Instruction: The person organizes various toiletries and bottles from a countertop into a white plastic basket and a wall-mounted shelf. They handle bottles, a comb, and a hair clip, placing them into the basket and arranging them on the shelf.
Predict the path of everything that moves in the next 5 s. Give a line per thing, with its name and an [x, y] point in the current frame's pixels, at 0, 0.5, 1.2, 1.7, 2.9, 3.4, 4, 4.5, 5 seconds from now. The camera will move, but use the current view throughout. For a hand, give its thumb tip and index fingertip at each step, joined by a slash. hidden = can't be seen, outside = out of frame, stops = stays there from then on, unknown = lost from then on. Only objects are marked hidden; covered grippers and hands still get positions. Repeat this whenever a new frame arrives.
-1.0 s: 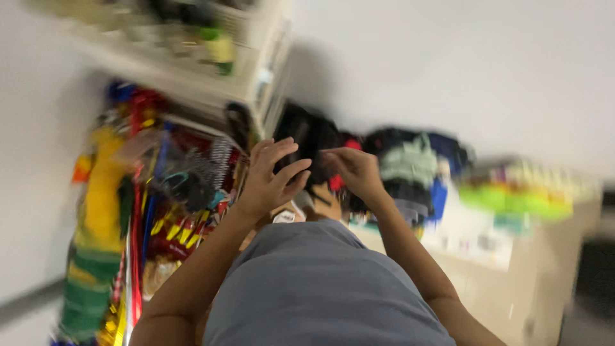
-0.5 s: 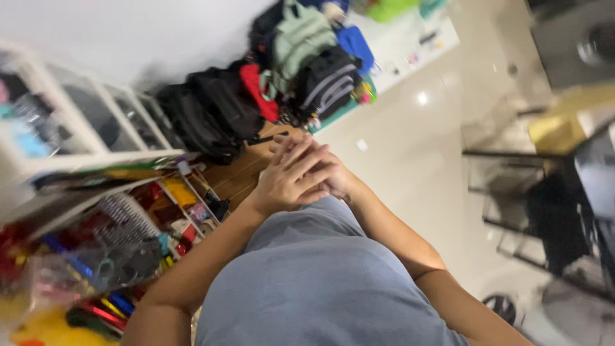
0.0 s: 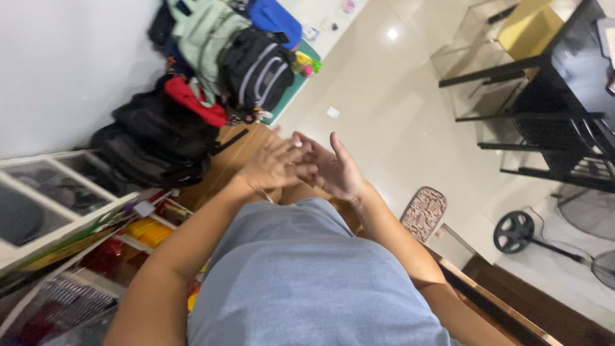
small black bottle: [335, 26] [335, 26] [335, 26] [335, 26] [335, 26] [336, 21] [336, 16] outside outside
small white crumpled scrap: hidden hidden [328, 21] [328, 21] [328, 21] [330, 16] [332, 10] outside outside
left hand: [302, 176]/[315, 165] [336, 91]/[340, 76] [364, 73]/[370, 68] [350, 40]/[353, 32] [349, 24]/[331, 20] [344, 16]/[329, 5] [332, 8]/[332, 7] outside outside
right hand: [335, 132]/[292, 134] [429, 107]/[425, 98] [412, 93]/[413, 88] [397, 21]/[397, 12] [363, 14]/[356, 4] [339, 3]/outside outside outside outside

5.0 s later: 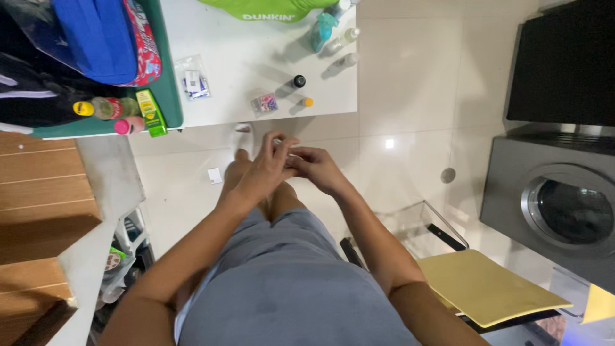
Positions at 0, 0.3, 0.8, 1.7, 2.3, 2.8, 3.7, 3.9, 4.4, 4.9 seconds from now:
small black bottle: [263, 130] [285, 147] [328, 128] [583, 124] outside outside hidden hidden hidden hidden
small white crumpled scrap: [290, 154] [332, 142] [367, 144] [603, 122] outside outside hidden hidden hidden hidden
left hand: [299, 171]/[294, 139] [271, 118]/[284, 105] [324, 130]/[340, 110] [593, 140]/[599, 101] outside outside unknown
right hand: [293, 159]/[286, 152] [330, 142]/[324, 133] [362, 148]/[363, 138] [596, 121]/[593, 112] outside outside unknown

